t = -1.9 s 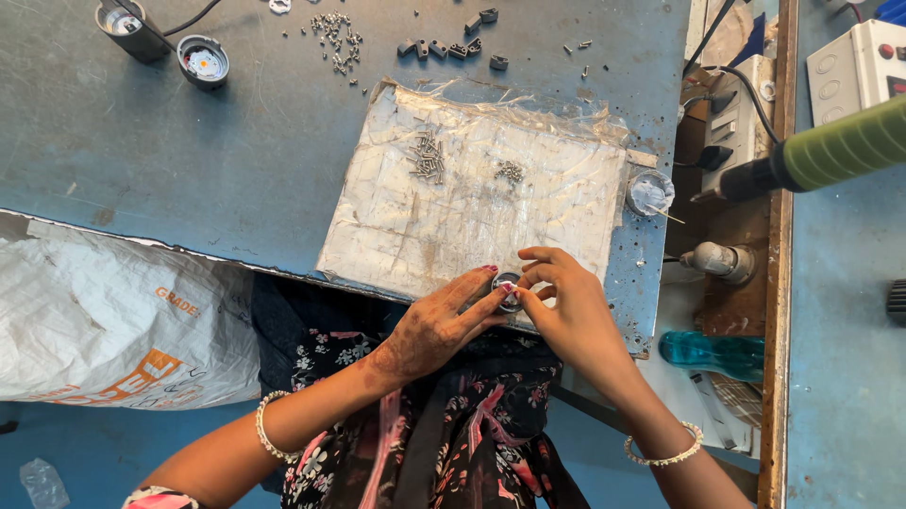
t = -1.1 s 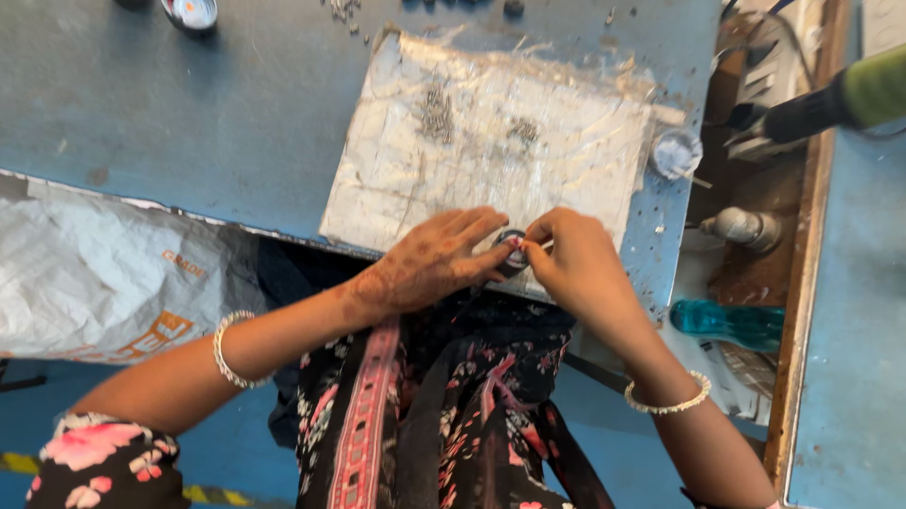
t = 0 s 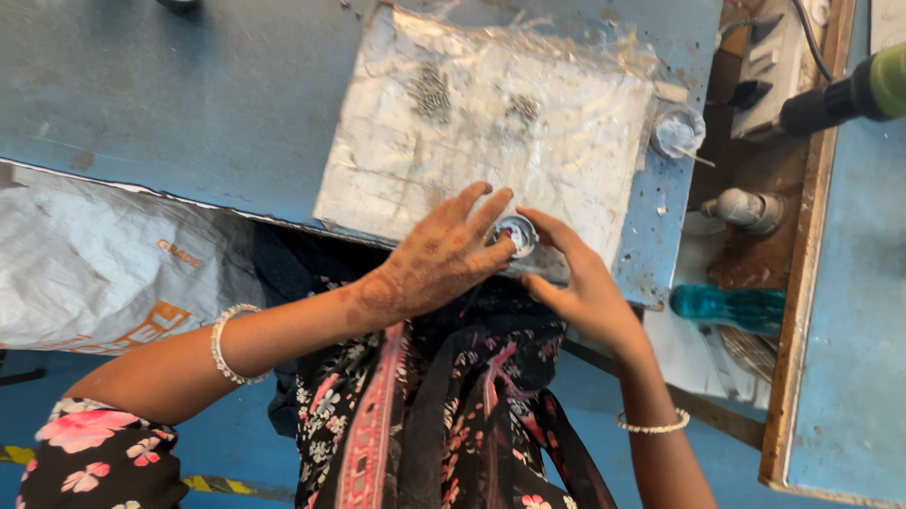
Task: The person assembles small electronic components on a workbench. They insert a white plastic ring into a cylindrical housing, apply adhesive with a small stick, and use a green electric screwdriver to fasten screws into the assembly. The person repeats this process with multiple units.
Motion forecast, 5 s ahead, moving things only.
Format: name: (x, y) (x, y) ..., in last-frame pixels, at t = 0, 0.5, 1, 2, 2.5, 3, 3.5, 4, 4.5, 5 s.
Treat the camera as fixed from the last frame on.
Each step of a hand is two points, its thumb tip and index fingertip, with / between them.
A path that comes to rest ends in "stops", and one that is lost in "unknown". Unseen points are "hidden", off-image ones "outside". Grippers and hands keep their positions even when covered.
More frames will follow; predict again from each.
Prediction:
dark cylindrical LED housing: (515, 238) (519, 242) (520, 248) (516, 245) (517, 252) stops
left hand: (492, 260)/(505, 234) (491, 272)/(512, 231) (488, 272)/(512, 241) (499, 277)/(508, 236) (487, 273)/(509, 245) (500, 286)/(505, 241) (501, 282)/(508, 242) (490, 276)/(510, 249) (485, 289)/(507, 263) (486, 284)/(504, 260)
right hand: (527, 276)/(528, 214) (515, 277)/(522, 219) (512, 274)/(523, 226) (503, 276)/(519, 225) (502, 277)/(521, 234) (505, 278)/(519, 231) (501, 277)/(520, 232) (501, 274)/(519, 232) (505, 281)/(516, 242) (511, 280)/(514, 237)

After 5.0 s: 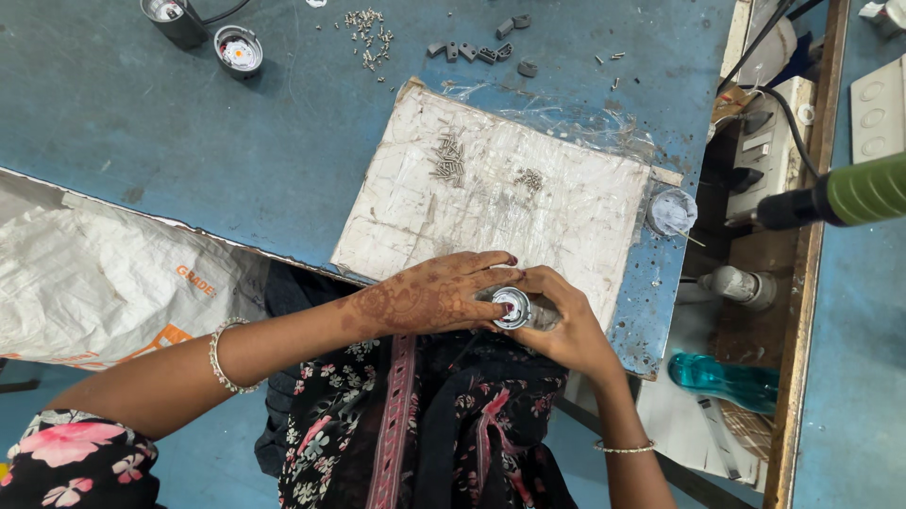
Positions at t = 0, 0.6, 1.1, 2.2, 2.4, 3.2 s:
dark cylindrical LED housing: (511, 308) (510, 304) (514, 304) (518, 286) (507, 281) (519, 288)
green electric screwdriver: (852, 195) (852, 195) (852, 195) outside outside outside
left hand: (484, 334)/(502, 312) (491, 333)/(503, 306) (496, 334)/(503, 308) (505, 309)/(516, 286) (501, 300)/(510, 279) (503, 314)/(518, 290)
right hand: (508, 330)/(514, 290) (536, 303)/(523, 273) (554, 197)/(556, 187) (750, 224)/(762, 214) (761, 233)/(774, 217) (743, 213)/(764, 207)

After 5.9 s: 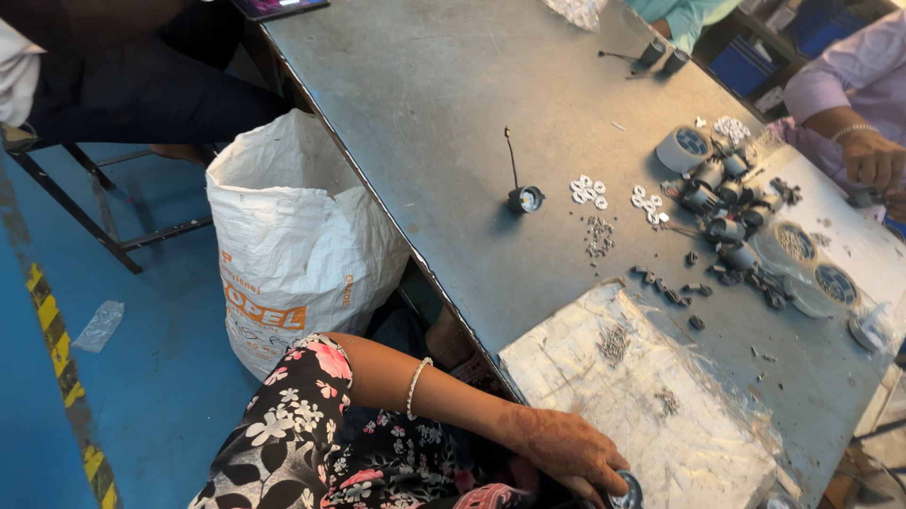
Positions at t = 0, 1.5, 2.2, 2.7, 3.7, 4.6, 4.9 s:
dark cylindrical LED housing: (624, 491) (612, 484) (619, 487) (622, 484) (618, 481) (606, 494) (606, 494)
left hand: outside/(612, 495) (597, 489)/(613, 473) (601, 494)/(618, 476) (605, 495)/(616, 475) (605, 497)/(632, 470) (616, 499)/(641, 450) (651, 389)/(648, 380)
right hand: (777, 456)/(846, 425) outside outside outside outside outside outside

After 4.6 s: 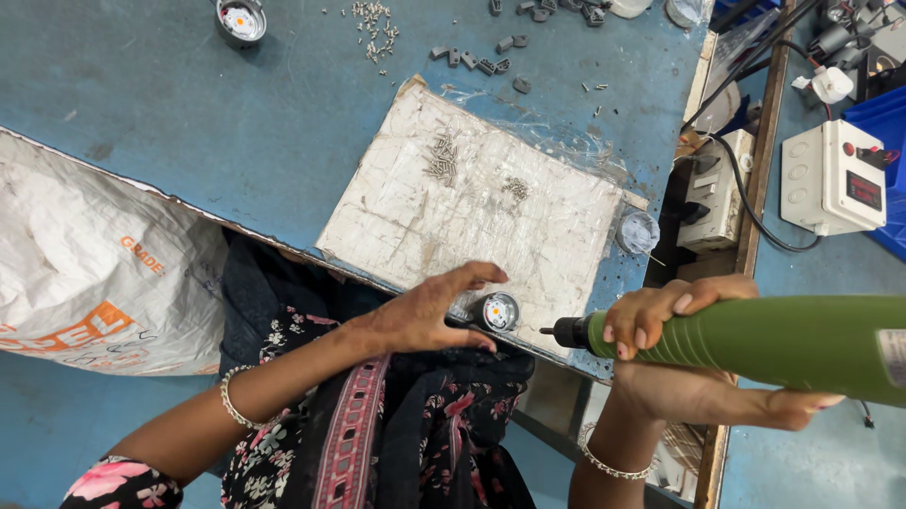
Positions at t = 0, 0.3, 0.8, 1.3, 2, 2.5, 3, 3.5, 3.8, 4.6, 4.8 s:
green electric screwdriver: (757, 341) (773, 317) (766, 317) (767, 306) (845, 263) (832, 256) (818, 236) (765, 232) (764, 237) (663, 172) (642, 155)
left hand: (490, 331)/(499, 274) (498, 204)/(493, 195) (502, 200)/(496, 198) (529, 230)/(527, 222) (553, 304)/(551, 255) (550, 310)/(571, 265) (558, 296)/(567, 244) outside outside (488, 209)/(492, 206) (489, 205)/(492, 201)
right hand: (834, 429)/(682, 330) (826, 402)/(687, 312) (797, 385)/(675, 307) (810, 369)/(688, 288) (892, 342)/(724, 253) (878, 326)/(712, 259) (846, 309)/(695, 237) (794, 293)/(681, 223) (792, 299)/(681, 235) (690, 210)/(623, 158) (665, 186)/(607, 140)

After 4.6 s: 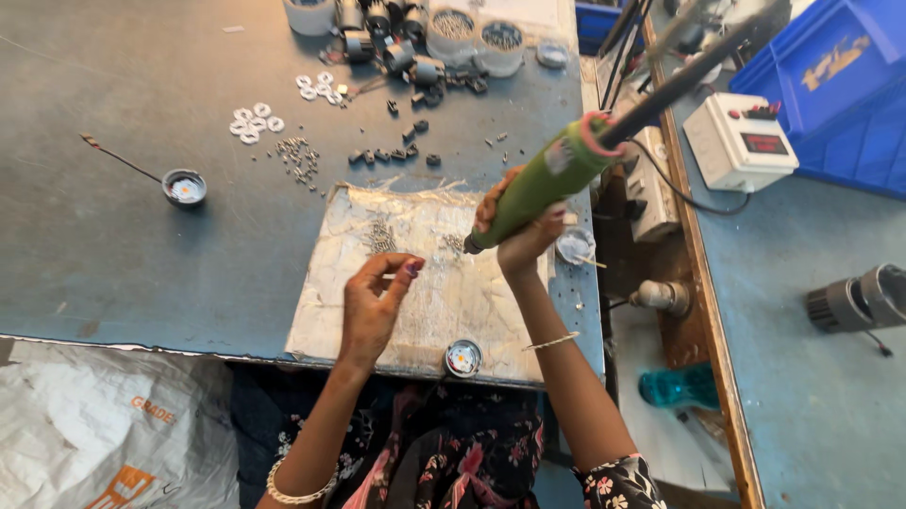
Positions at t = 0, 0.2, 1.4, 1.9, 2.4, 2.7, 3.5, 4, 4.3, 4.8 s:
green electric screwdriver: (541, 187) (522, 179) (516, 171) (519, 166) (523, 155) (525, 168) (533, 161) (549, 168) (576, 169) (557, 176)
left hand: (412, 264)/(418, 260) (417, 260)/(421, 256) (422, 262)/(421, 254) (431, 260)/(430, 250) (432, 257)/(430, 247) (437, 265)/(434, 249) (449, 258)/(451, 253) (450, 250)/(445, 242) (451, 236)/(453, 237) (464, 271)/(463, 247)
right hand: (569, 210)/(511, 186) (545, 197)/(495, 176) (542, 184)/(487, 175) (548, 179)/(485, 175) (547, 169)/(493, 163) (549, 182)/(495, 176) (565, 177)/(501, 171) (577, 194)/(514, 176) (609, 200)/(545, 184) (573, 153)/(547, 165)

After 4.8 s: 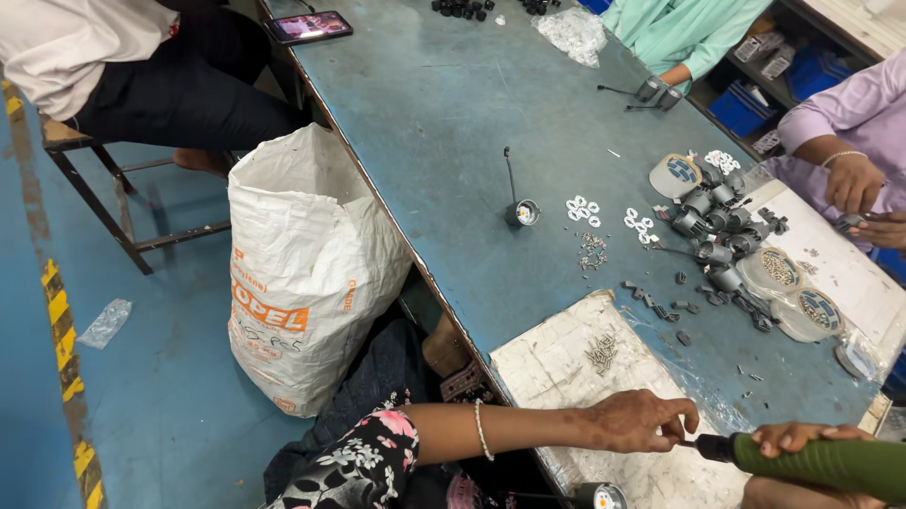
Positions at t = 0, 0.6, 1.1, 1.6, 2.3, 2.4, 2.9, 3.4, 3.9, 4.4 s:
green electric screwdriver: (828, 464) outside outside outside outside outside outside outside outside outside
left hand: (671, 445)/(687, 427) (686, 458)/(682, 414) (690, 456)/(692, 409) (693, 449)/(699, 414) (657, 458)/(668, 455) (637, 468)/(651, 476) (627, 489)/(633, 499) (676, 409)/(684, 393) (606, 500)/(625, 471) (595, 497)/(614, 474)
right hand: (869, 463)/(824, 446) outside/(843, 475) outside/(852, 457) outside/(849, 449) outside/(864, 475) outside/(870, 481) outside/(864, 497) outside/(854, 505) outside/(832, 508) outside/(829, 506)

